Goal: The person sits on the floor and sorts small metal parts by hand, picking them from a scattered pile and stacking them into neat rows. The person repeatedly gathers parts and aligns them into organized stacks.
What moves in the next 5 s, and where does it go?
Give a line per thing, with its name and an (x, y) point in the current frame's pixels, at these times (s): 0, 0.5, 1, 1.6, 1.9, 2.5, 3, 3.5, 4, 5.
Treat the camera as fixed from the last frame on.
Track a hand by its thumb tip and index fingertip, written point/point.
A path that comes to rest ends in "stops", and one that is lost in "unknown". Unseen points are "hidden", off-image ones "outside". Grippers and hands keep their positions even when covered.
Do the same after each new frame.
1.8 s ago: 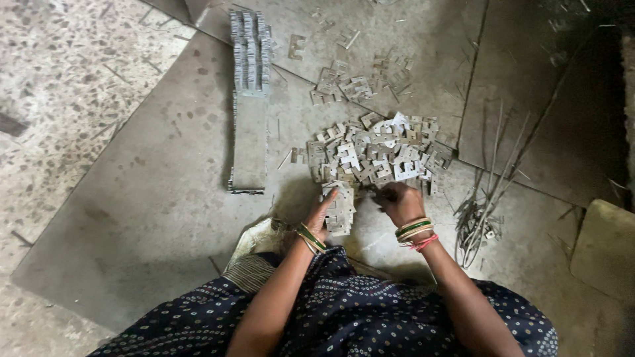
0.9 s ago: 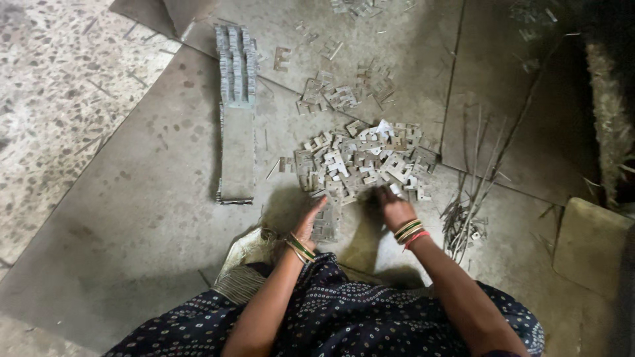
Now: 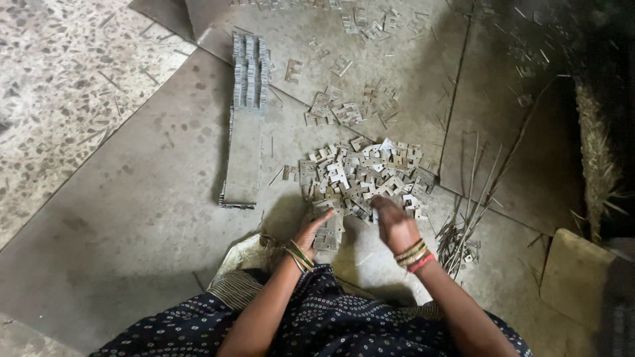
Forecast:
left hand: (329, 214)/(333, 211) (328, 217)/(337, 213) (327, 208)/(336, 212) (330, 212)/(337, 210) (329, 211)/(337, 209) (332, 211)/(337, 211) (337, 219)/(342, 216) (341, 220)/(342, 214) (338, 214)/(340, 206) (328, 211)/(334, 210)
right hand: (384, 202)/(375, 192) (372, 197)/(361, 177) (368, 197)/(368, 192) (365, 193)/(375, 191) (361, 203)/(361, 198) (364, 213)/(355, 193) (359, 208)/(367, 200) (364, 204)/(370, 198) (357, 218)/(361, 206) (391, 230)/(384, 210)

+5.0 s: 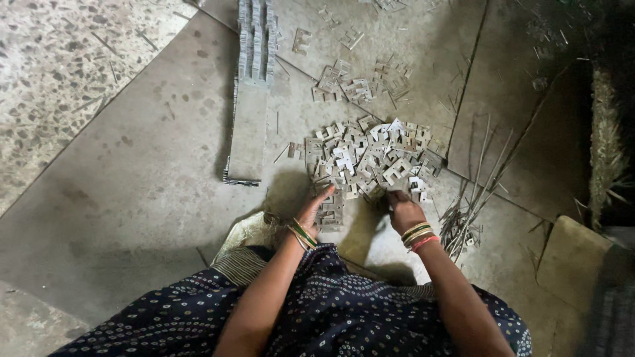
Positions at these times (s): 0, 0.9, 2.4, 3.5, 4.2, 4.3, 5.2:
stack of E-shaped metal plates: (329, 207) (332, 203) (334, 204) (336, 205) (335, 201) (335, 203) (331, 188)
left hand: (331, 191)/(337, 190) (334, 195)/(337, 191) (336, 194)/(338, 183) (334, 194)/(336, 186) (333, 189)/(338, 181) (334, 189)/(339, 182) (334, 174)/(337, 163)
right hand: (393, 211)/(387, 191) (377, 194)/(368, 174) (372, 183)/(368, 174) (380, 187)/(373, 172) (372, 182)/(374, 176) (370, 190)/(383, 183) (344, 179)/(350, 167)

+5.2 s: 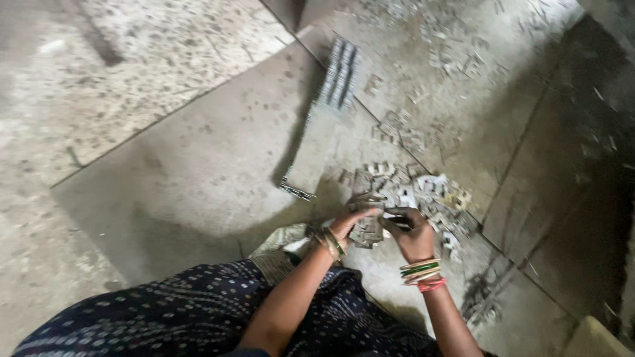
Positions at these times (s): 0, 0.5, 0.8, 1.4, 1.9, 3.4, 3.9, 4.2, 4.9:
stack of E-shaped metal plates: (366, 222) (318, 164) (318, 183) (311, 183) (310, 179) (304, 182) (306, 183) stops
left hand: (373, 210)/(376, 201) (329, 178)/(325, 133) (314, 203)/(319, 160) (343, 151)/(320, 144) (294, 143)/(308, 144) (294, 142)/(303, 142) (295, 146)/(307, 146) (303, 157)/(309, 150) (304, 151)/(310, 149)
right hand: (381, 217)/(389, 208) (335, 184)/(364, 167) (315, 195)/(344, 162) (309, 204)/(335, 159) (305, 203)/(333, 155) (319, 176)/(334, 157) (319, 179)/(331, 162) (315, 178)/(324, 163) (318, 177)/(336, 159)

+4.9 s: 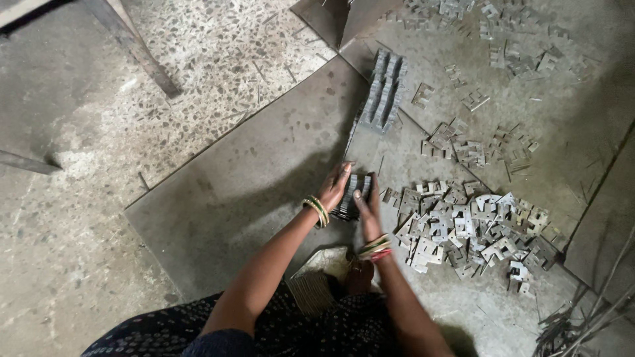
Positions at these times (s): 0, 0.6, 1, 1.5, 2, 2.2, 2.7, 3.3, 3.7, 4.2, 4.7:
stack of E-shaped metal plates: (355, 195) (354, 195) (355, 193) (360, 193) (366, 178) (374, 150) (374, 140) (368, 155) (368, 155) (374, 143) (377, 137)
left hand: (349, 165)/(355, 162) (345, 167)/(352, 165) (346, 169)/(351, 163) (352, 171)/(351, 160) (360, 147)/(354, 134) (367, 115)/(358, 102) (358, 109)/(359, 100) (374, 52)/(376, 61) (363, 60)/(368, 65) (373, 130)/(361, 105) (358, 170)/(364, 123)
right hand: (363, 193)/(383, 172) (363, 223)/(373, 173) (362, 220)/(371, 170) (361, 219)/(371, 170) (365, 202)/(381, 155) (369, 184)/(391, 142) (387, 127)/(406, 113) (411, 81)/(418, 77) (417, 95)/(418, 90) (384, 145)/(407, 124) (388, 195)/(403, 163)

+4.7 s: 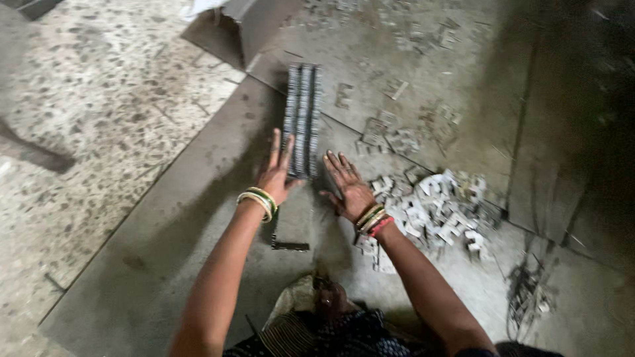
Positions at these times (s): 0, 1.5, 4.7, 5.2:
left hand: (299, 182)/(290, 135) (370, 232)/(364, 218) unknown
right hand: (336, 198)/(339, 163) (400, 226)/(406, 213) (481, 284)/(474, 274) (475, 289)/(473, 280)

